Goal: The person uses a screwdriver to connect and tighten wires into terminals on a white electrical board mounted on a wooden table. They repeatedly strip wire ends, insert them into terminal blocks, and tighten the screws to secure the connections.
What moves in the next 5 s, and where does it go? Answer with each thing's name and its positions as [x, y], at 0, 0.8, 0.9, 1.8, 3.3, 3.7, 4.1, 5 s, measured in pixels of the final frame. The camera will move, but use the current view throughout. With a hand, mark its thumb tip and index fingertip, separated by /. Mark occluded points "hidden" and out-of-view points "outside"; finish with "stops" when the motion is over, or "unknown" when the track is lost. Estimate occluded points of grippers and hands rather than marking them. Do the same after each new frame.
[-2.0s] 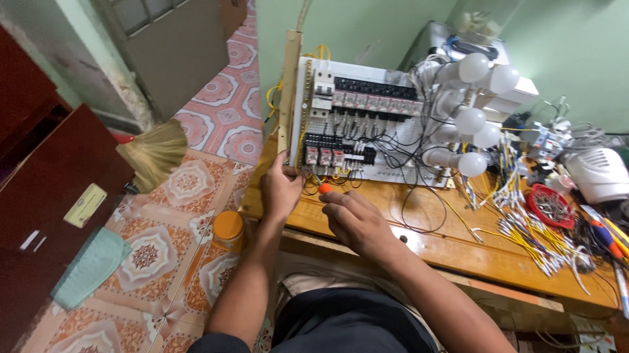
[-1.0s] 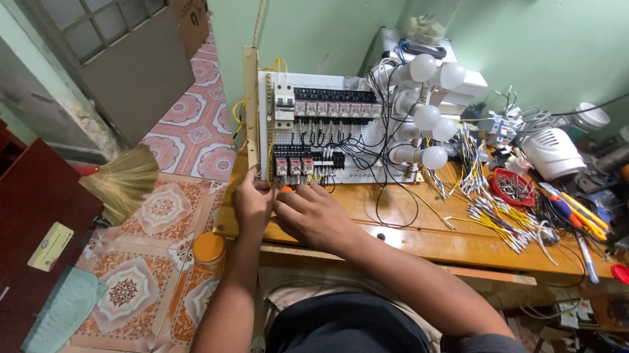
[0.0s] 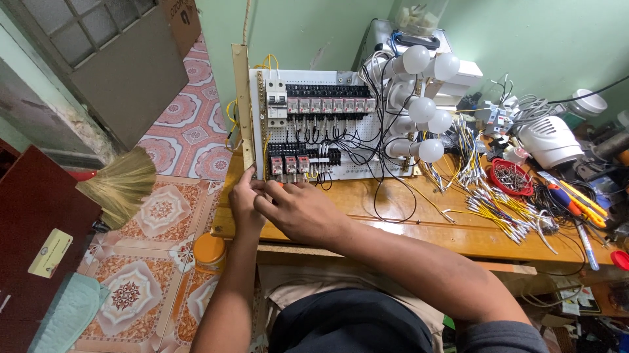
orange and blue screwdriver: [279, 184] hidden hidden [307, 191] [349, 217] stops
right hand: [271, 207]/[257, 198] [276, 205]/[266, 197] [278, 203]/[263, 196] [311, 200]/[309, 195] [358, 212]/[364, 207] stops

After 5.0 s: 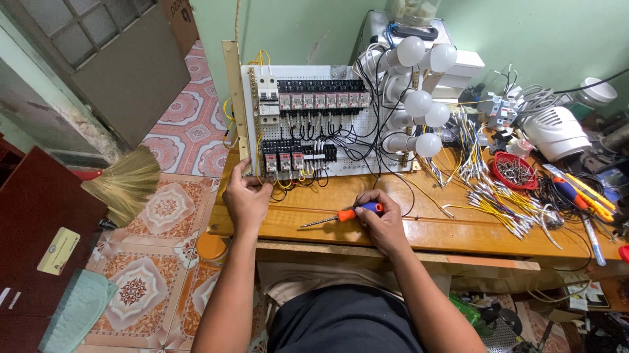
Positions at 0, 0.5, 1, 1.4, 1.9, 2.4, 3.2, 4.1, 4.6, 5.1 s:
orange and blue screwdriver: [347, 214] [347, 214] [347, 215] [347, 215] [348, 215] [423, 214] [567, 146] [494, 151] [522, 176] [474, 175]
left hand: [268, 184]/[250, 161] [268, 181]/[247, 163] [270, 181]/[248, 164] [268, 182]/[247, 164] [271, 182]/[248, 163] [264, 181]/[243, 164] stops
right hand: [356, 208]/[362, 204] [356, 209]/[362, 204] [356, 208]/[363, 203] [357, 208]/[363, 203] [357, 208]/[363, 203] [441, 200]/[447, 187] [550, 151]/[555, 144] [483, 161]/[481, 152] [512, 187]/[509, 176] [471, 186]/[468, 175]

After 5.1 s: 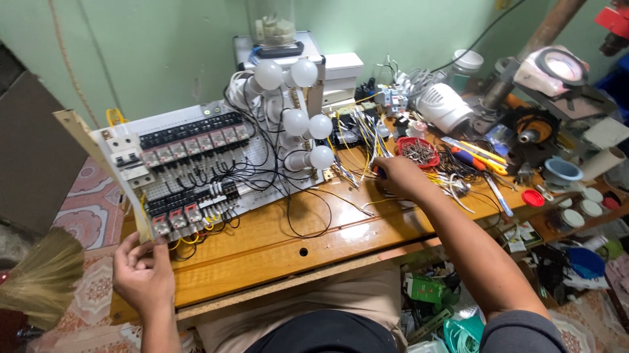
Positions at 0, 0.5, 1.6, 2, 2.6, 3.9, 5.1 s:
orange and blue screwdriver: [378, 171] [388, 163] [395, 152] [468, 118] [515, 187] [291, 297] [262, 288]
black wire with white ferrules: hidden hidden hidden [448, 115] [463, 204] outside [191, 322]
left hand: [159, 241]/[138, 236] [158, 240]/[138, 236] [161, 241]/[140, 236] [160, 241]/[140, 236] [161, 258]/[161, 254] outside [240, 310]/[245, 315]
right hand: [378, 182]/[374, 172] [387, 170]/[379, 163] [392, 160]/[377, 147] [451, 119]/[447, 102] [480, 177]/[495, 165] [263, 310]/[267, 311] [236, 305]/[241, 301]

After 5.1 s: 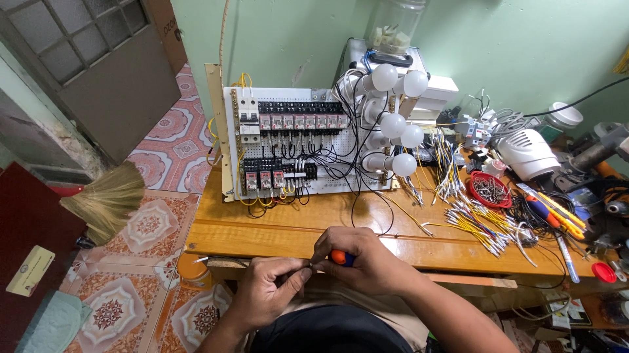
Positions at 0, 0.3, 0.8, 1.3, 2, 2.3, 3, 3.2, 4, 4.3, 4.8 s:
orange and blue screwdriver: [340, 258] [346, 245] [343, 232] [334, 231] [321, 237] [325, 240] stops
black wire with white ferrules: [270, 267] [273, 272] [271, 260] [274, 259] [250, 245] [238, 246] [233, 245] [235, 242] [241, 236] stops
short yellow wire: hidden hidden hidden [282, 246] [295, 217] [304, 215] stops
left hand: [310, 272]/[310, 279] [309, 262]/[308, 270] [297, 240]/[300, 237] [296, 238]/[298, 239] [234, 215]/[232, 213] [237, 218]/[235, 216] [239, 214]/[238, 211] [245, 211]/[243, 208] [246, 209]/[246, 209] stops
right hand: [315, 265]/[318, 263] [317, 250]/[319, 249] [316, 234]/[314, 224] [312, 233]/[309, 224] [294, 226]/[291, 216] [300, 224]/[299, 212] [302, 225]/[302, 213] stops

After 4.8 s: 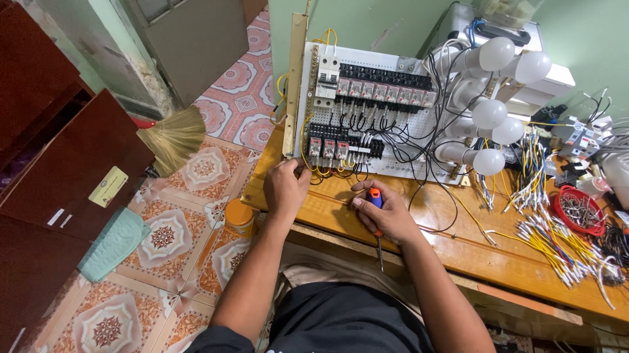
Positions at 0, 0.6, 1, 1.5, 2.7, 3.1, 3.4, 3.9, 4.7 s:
orange and blue screwdriver: [377, 225] [378, 224] [378, 225] [377, 225] [362, 203] hidden hidden hidden [317, 168]
right hand: [356, 203]/[356, 191] [356, 203]/[356, 191] [356, 204]/[357, 192] [356, 203]/[357, 191] [341, 203]/[340, 190] [320, 186]/[318, 185] [316, 186]/[312, 183] [287, 186]/[278, 184] [315, 188]/[316, 186]

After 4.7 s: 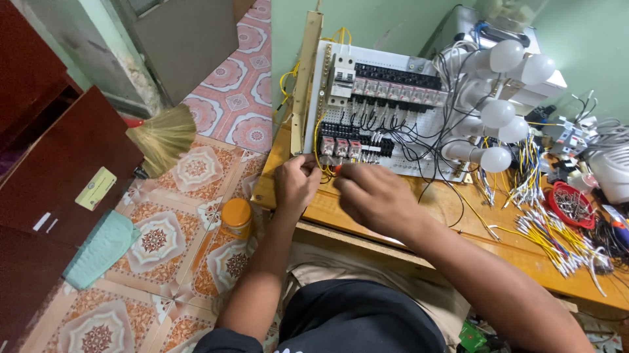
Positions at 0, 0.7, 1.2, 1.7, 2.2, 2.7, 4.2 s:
right hand: [337, 190]/[337, 187] [351, 184]/[350, 186] [345, 181]/[344, 181] [353, 178]/[349, 178] [347, 182]/[342, 182] [347, 180]/[343, 179] [339, 182]/[338, 180]

